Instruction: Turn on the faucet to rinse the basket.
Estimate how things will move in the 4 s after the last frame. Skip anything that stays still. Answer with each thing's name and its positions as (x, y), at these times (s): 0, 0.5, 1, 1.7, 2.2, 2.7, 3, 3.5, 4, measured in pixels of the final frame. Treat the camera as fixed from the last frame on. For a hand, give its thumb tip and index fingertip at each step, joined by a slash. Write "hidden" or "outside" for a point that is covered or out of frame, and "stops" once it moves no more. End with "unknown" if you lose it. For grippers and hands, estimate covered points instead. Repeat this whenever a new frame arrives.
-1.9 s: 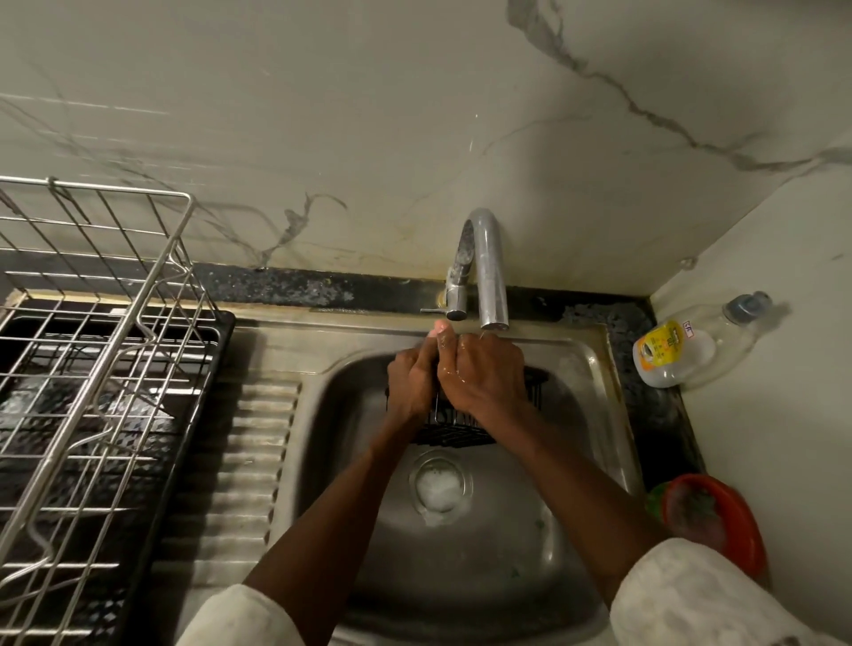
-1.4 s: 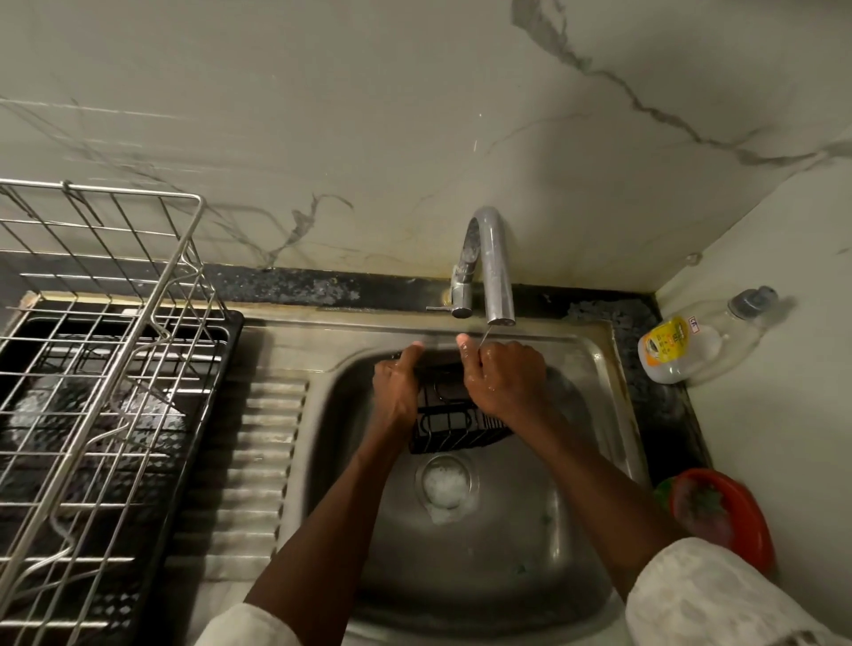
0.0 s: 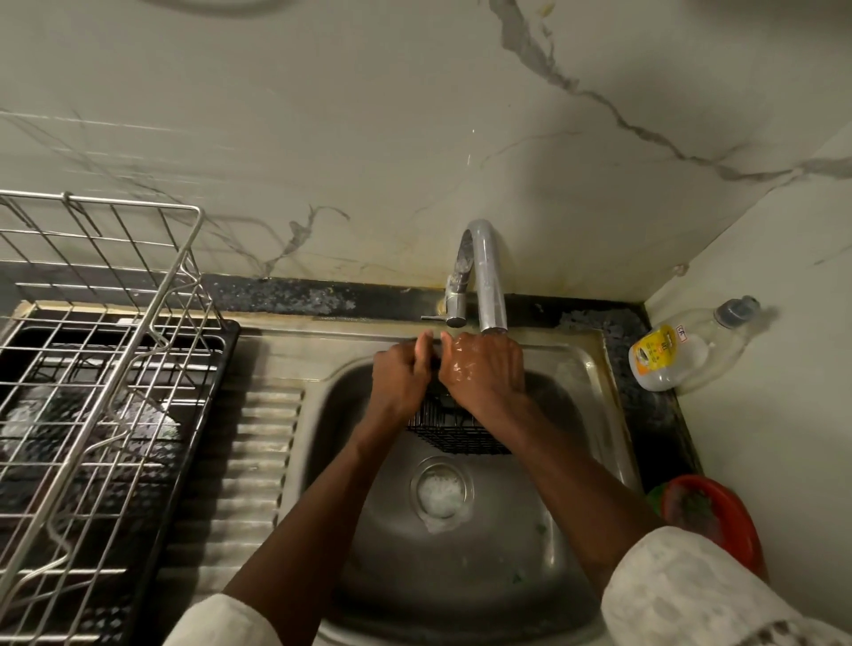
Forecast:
left hand: (423, 332)/(435, 366) (414, 350)/(422, 380) (426, 353)/(431, 375) (410, 356)/(415, 368) (399, 364)/(403, 387) (446, 346)/(457, 386) (420, 355)/(433, 374) (428, 331)/(427, 377) (387, 347)/(402, 363)
right hand: (446, 330)/(460, 349) (471, 333)/(466, 383) (490, 352)/(482, 396) (471, 353)/(476, 392) (492, 363)/(510, 408) (452, 339)/(469, 361) (468, 339)/(483, 379) (448, 342)/(465, 379) (434, 350)/(448, 379)

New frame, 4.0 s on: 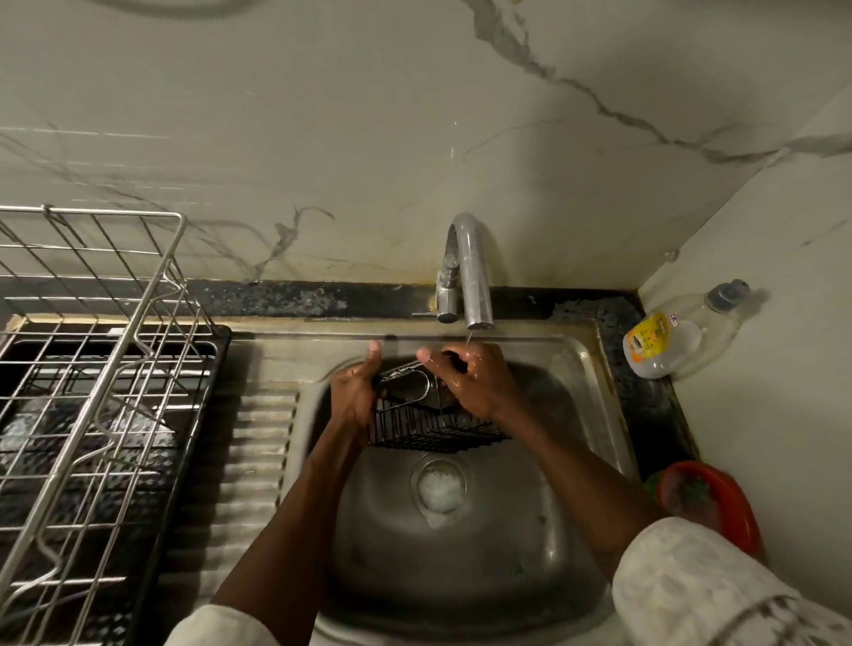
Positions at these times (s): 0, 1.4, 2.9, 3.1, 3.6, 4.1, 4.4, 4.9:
black wire basket: (437, 409) (472, 420) (466, 424) (475, 414) (475, 415) (474, 411) (446, 418) (451, 429)
left hand: (379, 345)/(396, 360) (419, 347)/(430, 381) (405, 419)/(402, 379) (400, 411)/(399, 373) (400, 411)/(403, 374) (401, 416)/(402, 368) (385, 415)/(382, 377) (375, 384)/(402, 427)
right hand: (424, 347)/(441, 375) (430, 360)/(436, 400) (411, 437)/(412, 451) (432, 398)/(417, 401) (434, 376)/(422, 379) (422, 402)/(411, 405) (460, 407)/(459, 414) (432, 371)/(457, 407)

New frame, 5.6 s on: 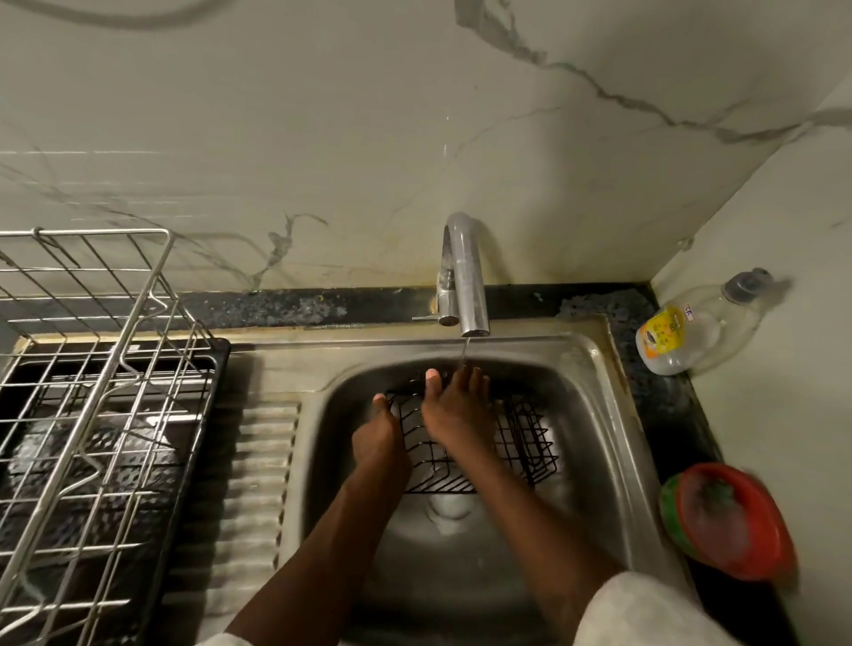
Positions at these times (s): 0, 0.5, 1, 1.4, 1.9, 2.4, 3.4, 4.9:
black wire basket: (469, 442) (458, 434) (452, 434) (453, 438) (453, 437) (458, 440) (447, 438) (451, 425)
left hand: (381, 396)/(387, 427) (373, 378)/(380, 413) (375, 374)/(371, 414) (378, 376)/(363, 418) (373, 379)/(372, 419) (377, 380)/(376, 421) (373, 382)/(367, 426) (405, 357)/(398, 403)
right hand: (436, 369)/(455, 380) (481, 381)/(508, 392) (477, 373)/(506, 384) (520, 402)/(533, 426) (493, 398)/(522, 420) (493, 371)/(516, 393) (471, 397)/(503, 393) (452, 334)/(512, 353)

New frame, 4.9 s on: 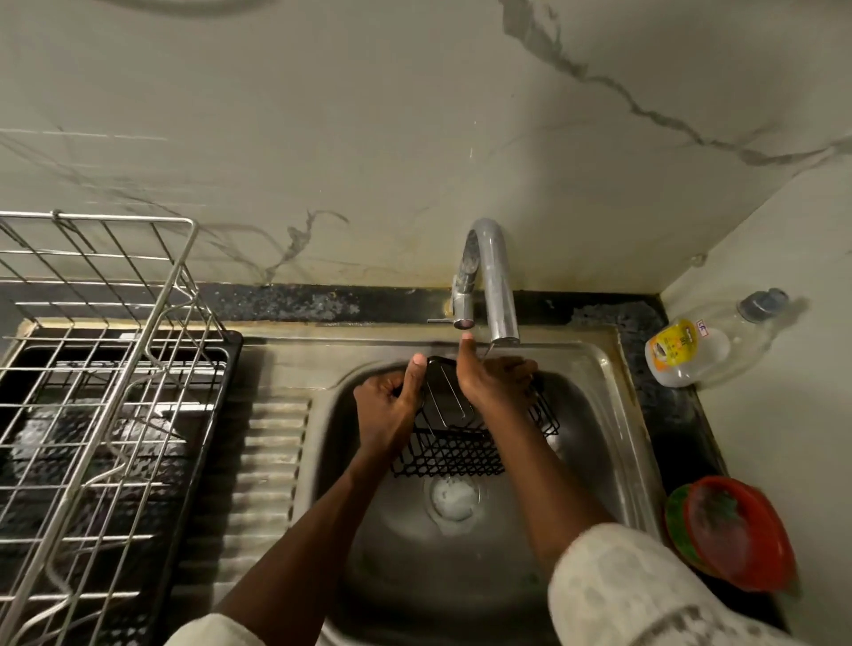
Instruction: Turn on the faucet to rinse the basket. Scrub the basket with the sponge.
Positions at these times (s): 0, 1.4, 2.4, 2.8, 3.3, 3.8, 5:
black wire basket: (463, 429) (469, 425) (463, 455) (468, 450) (467, 450) (470, 456) (509, 503)
left hand: (422, 359)/(413, 405) (438, 371)/(429, 408) (404, 445)/(396, 422) (417, 427)/(403, 423) (424, 350)/(427, 343) (463, 342)/(476, 321) (628, 488)/(626, 466)
right hand: (467, 338)/(523, 359) (505, 350)/(524, 371) (522, 464)/(551, 472) (526, 471)/(536, 476) (526, 469)/(534, 482) (527, 474)/(543, 480) (724, 522)/(735, 513)

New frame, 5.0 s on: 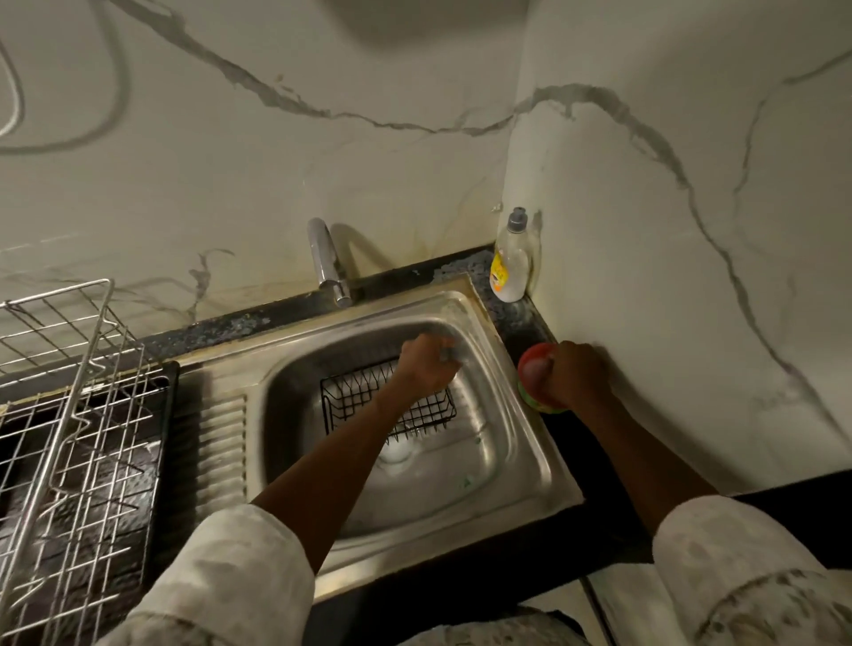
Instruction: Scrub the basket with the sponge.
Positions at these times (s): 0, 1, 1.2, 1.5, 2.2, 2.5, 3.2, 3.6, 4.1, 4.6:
small green sponge: hidden (377, 387) (361, 392) (350, 408) (352, 399) (392, 385) (371, 391) (358, 395) (350, 407) (356, 409)
left hand: (461, 363)/(462, 352) (321, 402)/(323, 412) (328, 406)/(330, 413) (325, 415)/(326, 421) (330, 409)/(335, 422) stops
right hand: (543, 370)/(555, 364) (368, 398)/(370, 387) (357, 395)/(357, 401) (355, 410)/(356, 417) (364, 403)/(353, 402) (391, 395)/(389, 394) (425, 383)/(420, 385) (359, 400)/(360, 399) (357, 403)/(354, 407) (357, 405)/(355, 405)

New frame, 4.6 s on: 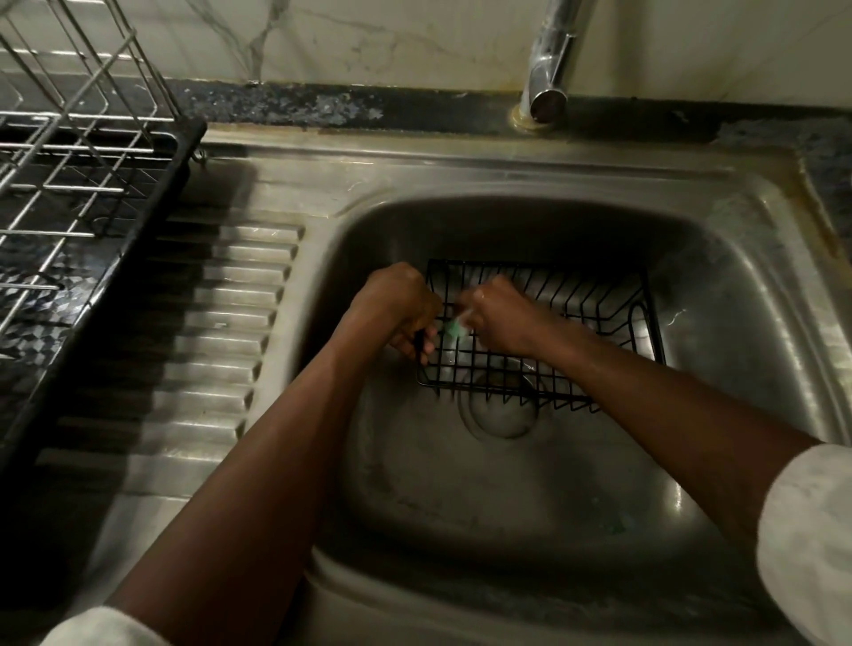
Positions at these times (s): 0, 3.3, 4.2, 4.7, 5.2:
small green sponge: (457, 328) (533, 317) (560, 352) (587, 385) hidden
right hand: (465, 321)/(461, 321) (543, 317)/(544, 322) (561, 343)/(565, 339) (588, 377)/(584, 369) (596, 372)/(591, 367)

